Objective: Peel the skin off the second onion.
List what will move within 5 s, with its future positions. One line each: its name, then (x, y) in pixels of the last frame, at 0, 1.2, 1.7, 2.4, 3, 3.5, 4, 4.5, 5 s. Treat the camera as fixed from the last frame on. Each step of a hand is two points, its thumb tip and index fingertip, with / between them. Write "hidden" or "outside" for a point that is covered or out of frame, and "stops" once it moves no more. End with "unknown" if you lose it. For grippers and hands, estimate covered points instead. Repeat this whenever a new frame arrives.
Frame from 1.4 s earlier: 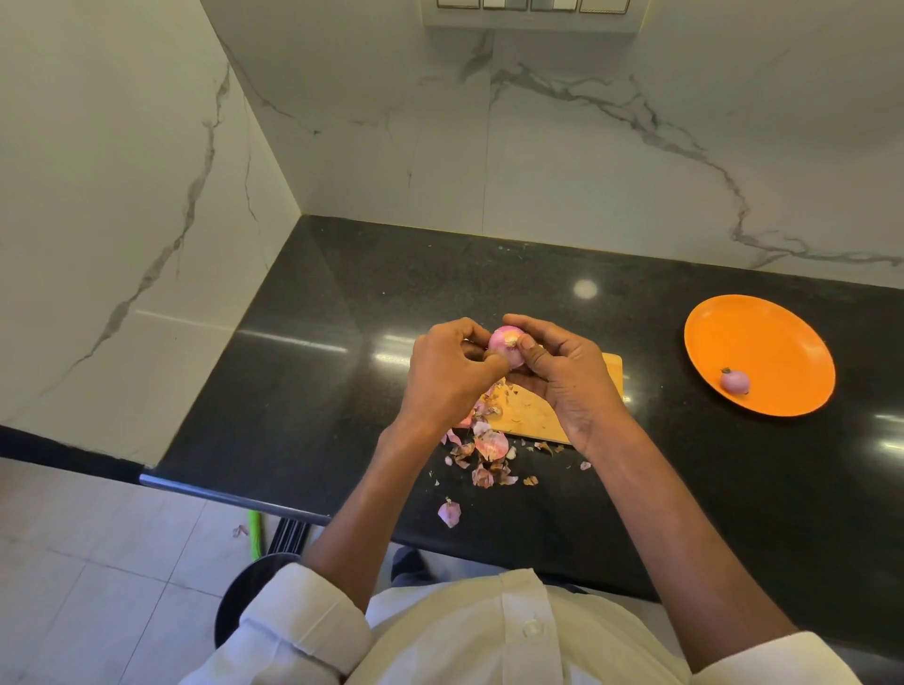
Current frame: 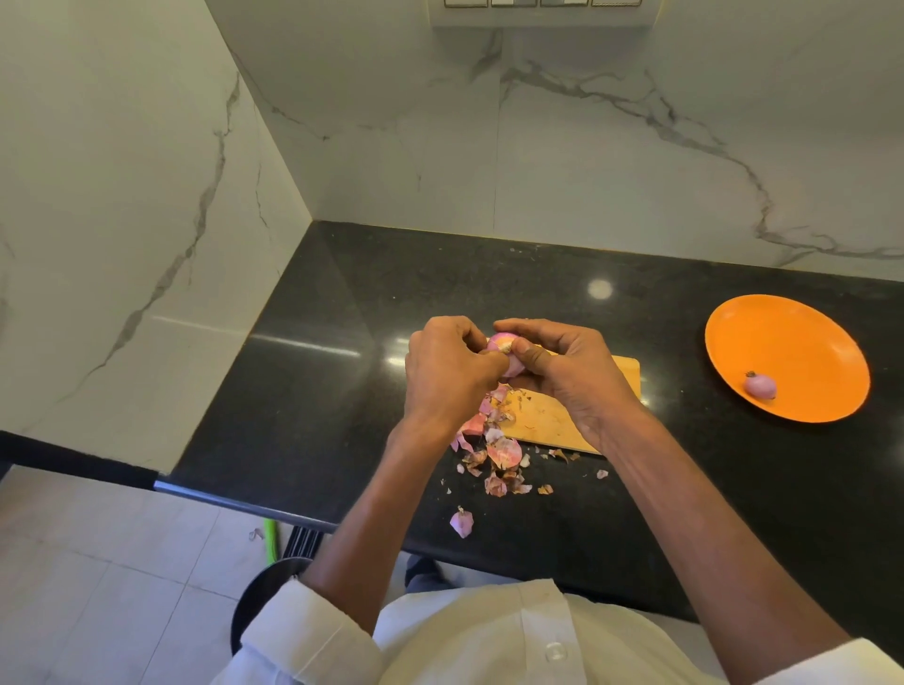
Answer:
small pink onion: (506, 353) (522, 321) (514, 339) (521, 343) (528, 336) (529, 339) stops
left hand: (504, 357)/(494, 359) (504, 333)/(501, 318) (513, 351)/(502, 344) (499, 347)/(499, 334) (502, 338)/(501, 318) (509, 348)/(510, 329) (509, 350)/(507, 337) (498, 345)/(507, 343) (488, 348)/(510, 336)
right hand: (514, 346)/(500, 327) (535, 317)/(529, 299) (517, 339)/(516, 314) (532, 344)/(519, 317) (534, 333)/(530, 312) (542, 329)/(539, 319) (552, 334)/(528, 324) (546, 340)/(526, 322) (551, 324)/(534, 317)

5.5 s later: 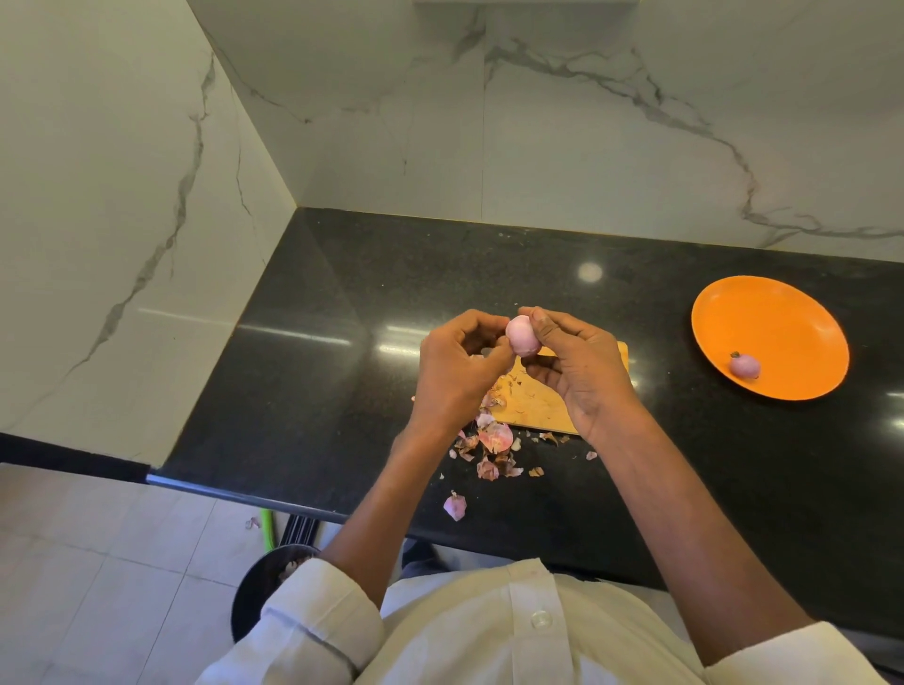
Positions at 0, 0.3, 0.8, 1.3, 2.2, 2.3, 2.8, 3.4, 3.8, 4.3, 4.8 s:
small pink onion: (523, 335) (520, 337) (527, 332) (523, 334) (523, 335) (519, 340) (511, 341) (519, 338) (507, 333) (510, 348) (521, 348)
left hand: (516, 339)/(508, 328) (518, 341)/(505, 335) (504, 333)/(504, 322) (502, 331)/(499, 328) (506, 347)/(504, 328) (509, 346)/(505, 330) (496, 346)/(492, 335) (505, 347)/(505, 329) (499, 348)/(499, 335) (495, 346)/(496, 325) (501, 352)/(501, 340)
right hand: (535, 315)/(523, 310) (532, 317)/(520, 311) (541, 315)/(520, 308) (538, 320)/(518, 310) (534, 326)/(521, 314) (527, 331)/(518, 315) (519, 331)/(509, 318) (531, 314)/(524, 323) (519, 330)/(516, 326) (516, 337)/(515, 317) (528, 325)/(513, 320)

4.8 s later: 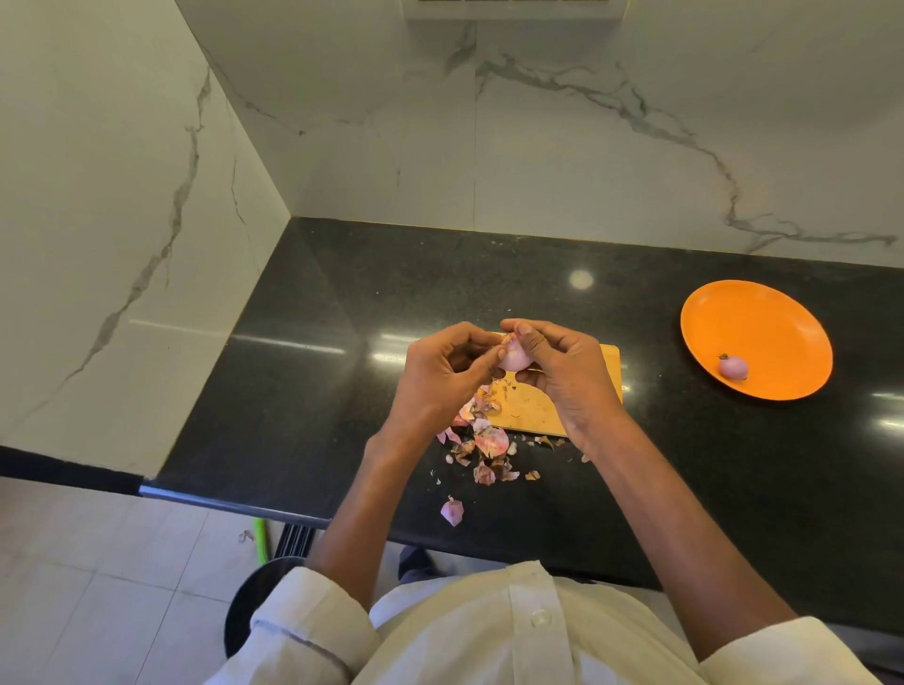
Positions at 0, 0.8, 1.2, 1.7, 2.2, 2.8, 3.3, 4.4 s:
small pink onion: (516, 352) (513, 346) (515, 346) (506, 339) (513, 334) (513, 331) (516, 330) (520, 285)
left hand: (496, 356)/(496, 344) (497, 345)/(491, 337) (497, 348)/(497, 338) (505, 331)/(486, 337) (491, 322)/(483, 330) (492, 335)/(491, 325) (498, 336)/(494, 324) (507, 289)/(505, 276)
right hand: (522, 329)/(507, 325) (526, 324)/(511, 319) (525, 326)/(511, 318) (513, 329)/(508, 313) (526, 326)/(515, 310) (524, 325)/(517, 309) (532, 321)/(515, 311) (534, 277)/(525, 263)

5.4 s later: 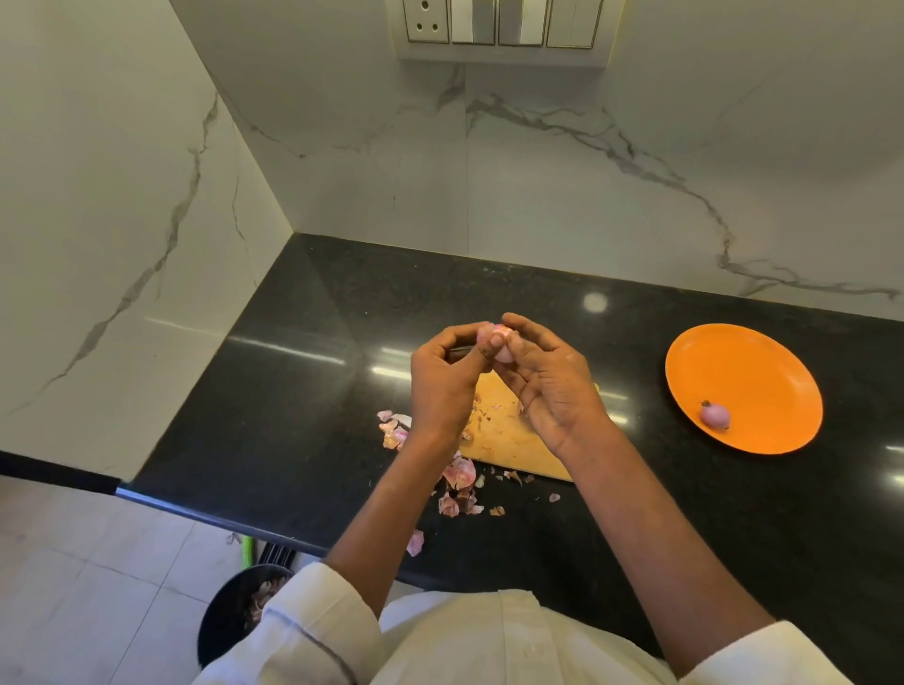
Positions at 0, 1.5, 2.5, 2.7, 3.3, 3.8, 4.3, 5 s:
small pink onion: (501, 343) (494, 362) (502, 350) (501, 355) (514, 358) (509, 362) stops
left hand: (488, 339)/(485, 330) (495, 369)/(484, 357) (507, 360)/(492, 345) (500, 356)/(491, 346) (494, 360)/(498, 347) (496, 369)/(491, 358) (469, 370)/(471, 364) (504, 365)/(498, 354)
right hand: (511, 341)/(506, 324) (505, 354)/(503, 348) (503, 348)/(506, 335) (508, 351)/(507, 336) (529, 355)/(520, 337) (527, 356)/(514, 344) (524, 359)/(514, 355) (519, 360)/(517, 346)

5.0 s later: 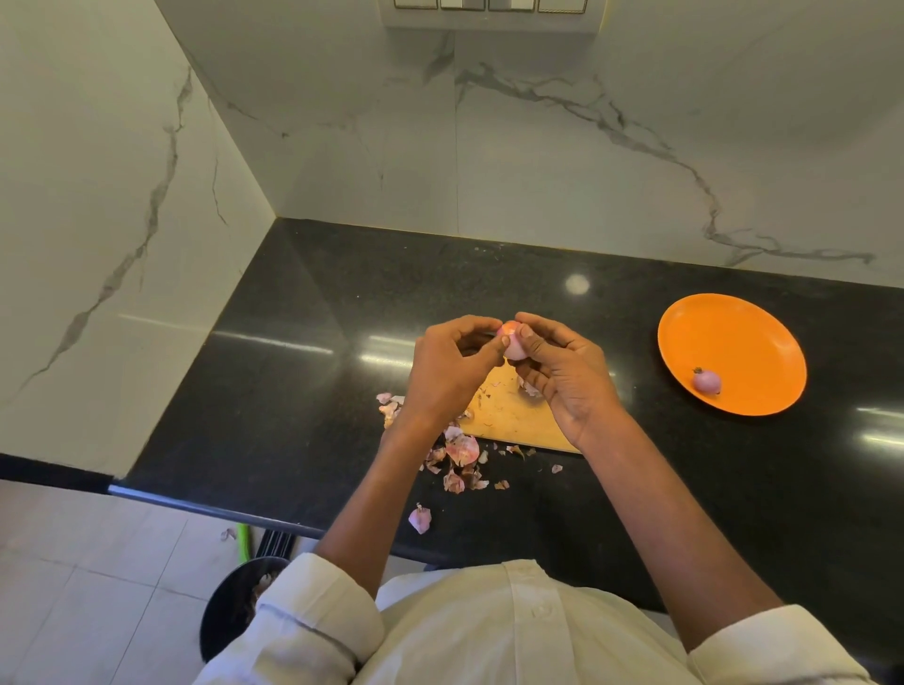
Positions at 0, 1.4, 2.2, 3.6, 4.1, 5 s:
small pink onion: (513, 340) (502, 327) (523, 318) (525, 327) (526, 340) (513, 338)
left hand: (507, 338)/(500, 328) (477, 316)/(473, 318) (515, 323)/(512, 309) (501, 328)/(501, 323) (513, 351)/(506, 333) (515, 345)/(505, 335)
right hand: (522, 331)/(519, 319) (514, 319)/(509, 303) (538, 306)/(525, 299) (536, 322)/(526, 309) (536, 334)/(523, 325) (523, 328)/(513, 317)

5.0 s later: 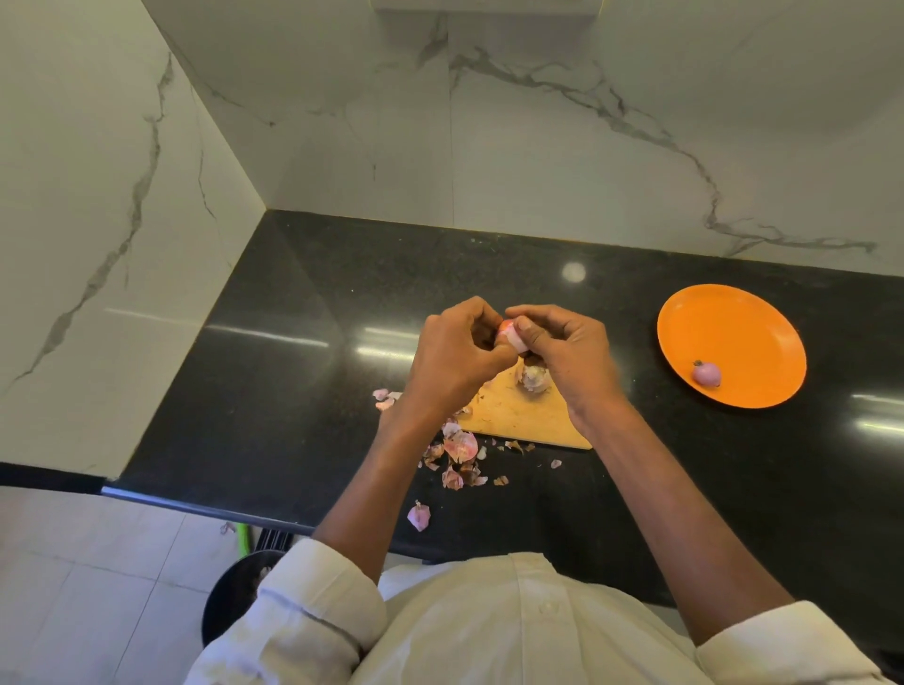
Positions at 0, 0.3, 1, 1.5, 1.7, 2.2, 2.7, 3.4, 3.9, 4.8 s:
small pink onion: (511, 336) (512, 333) (521, 342) (525, 344) (522, 346) (518, 355) (509, 351) (514, 334) (504, 334) (506, 344)
left hand: (513, 344)/(503, 333) (515, 326)/(506, 329) (513, 334)/(506, 335) (488, 336)/(481, 336) (502, 341)/(492, 340) (502, 352)/(499, 347) (481, 346)/(481, 345) (456, 366)/(463, 339) (495, 341)/(488, 322) (506, 348)/(497, 343)
right hand: (522, 325)/(511, 314) (521, 324)/(513, 310) (530, 333)/(521, 319) (538, 341)/(526, 324) (534, 343)/(533, 324) (531, 350)/(521, 334) (510, 346)/(506, 329) (529, 326)/(515, 319) (513, 327)/(503, 317) (515, 327)/(503, 321)

